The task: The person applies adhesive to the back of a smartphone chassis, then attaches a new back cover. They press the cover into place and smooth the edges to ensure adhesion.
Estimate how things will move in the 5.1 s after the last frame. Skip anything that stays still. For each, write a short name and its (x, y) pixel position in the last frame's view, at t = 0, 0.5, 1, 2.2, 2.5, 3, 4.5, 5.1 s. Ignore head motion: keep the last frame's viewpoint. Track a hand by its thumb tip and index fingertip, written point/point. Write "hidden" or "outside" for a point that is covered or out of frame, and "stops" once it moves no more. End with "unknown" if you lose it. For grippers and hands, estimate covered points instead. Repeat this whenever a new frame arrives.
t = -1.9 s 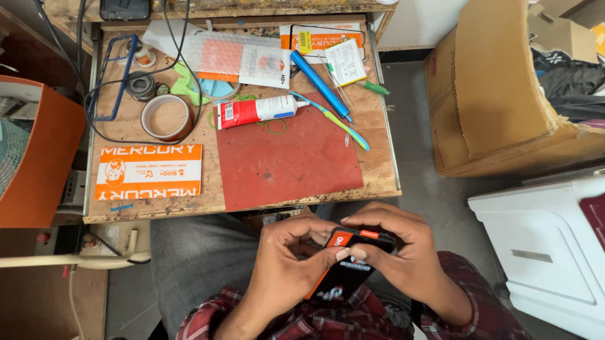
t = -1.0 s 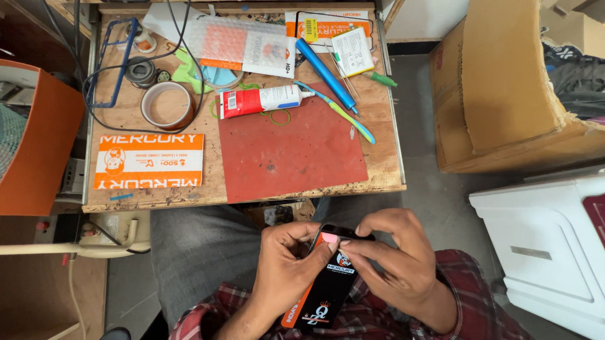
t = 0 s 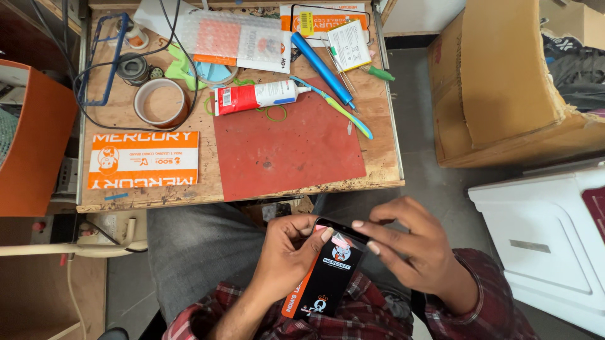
black smartphone with printed protective film: (325, 272) (326, 274) (327, 277) (328, 278) (330, 278) (329, 280) (331, 286) (306, 256)
left hand: (331, 231)/(337, 236) (340, 237)/(339, 246) (341, 239)/(340, 248) (343, 240)/(340, 249) (347, 239)/(339, 250) (346, 240)/(333, 249) (349, 249)/(343, 259) (326, 217)/(324, 225)
right hand: (370, 244)/(359, 223) (355, 281)/(340, 226) (373, 283)/(357, 232) (371, 284)/(355, 230) (359, 268)/(345, 220) (359, 279)/(344, 224) (379, 295)/(370, 240) (358, 288)/(352, 225)

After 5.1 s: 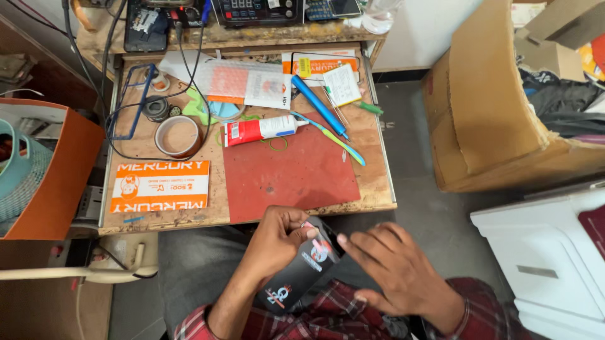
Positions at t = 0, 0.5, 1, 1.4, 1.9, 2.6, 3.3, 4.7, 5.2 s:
black smartphone with printed protective film: (300, 267) (297, 265) (300, 267) (296, 264) (298, 268) (296, 267) (281, 265) (282, 271) (285, 275)
left hand: (318, 229)/(317, 237) (317, 232)/(312, 237) (317, 233)/(308, 239) (312, 229)/(308, 234) (314, 233)/(310, 235) (314, 235)/(311, 237) (300, 232)/(303, 232) (296, 234)/(298, 237) (301, 238)/(300, 245)
right hand: (348, 296)/(340, 235) (333, 282)/(330, 223) (321, 273)/(321, 215) (326, 273)/(324, 218) (317, 264)/(313, 212) (329, 276)/(325, 222) (334, 296)/(326, 240) (356, 242)/(355, 240) (322, 276)/(314, 235)

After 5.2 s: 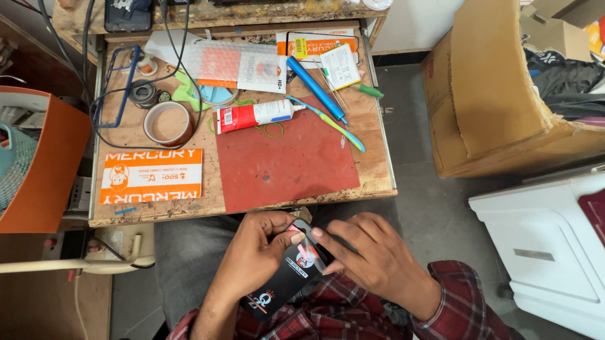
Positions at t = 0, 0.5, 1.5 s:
right hand: (325, 271)/(317, 230) (335, 279)/(337, 240) (343, 249)/(343, 251)

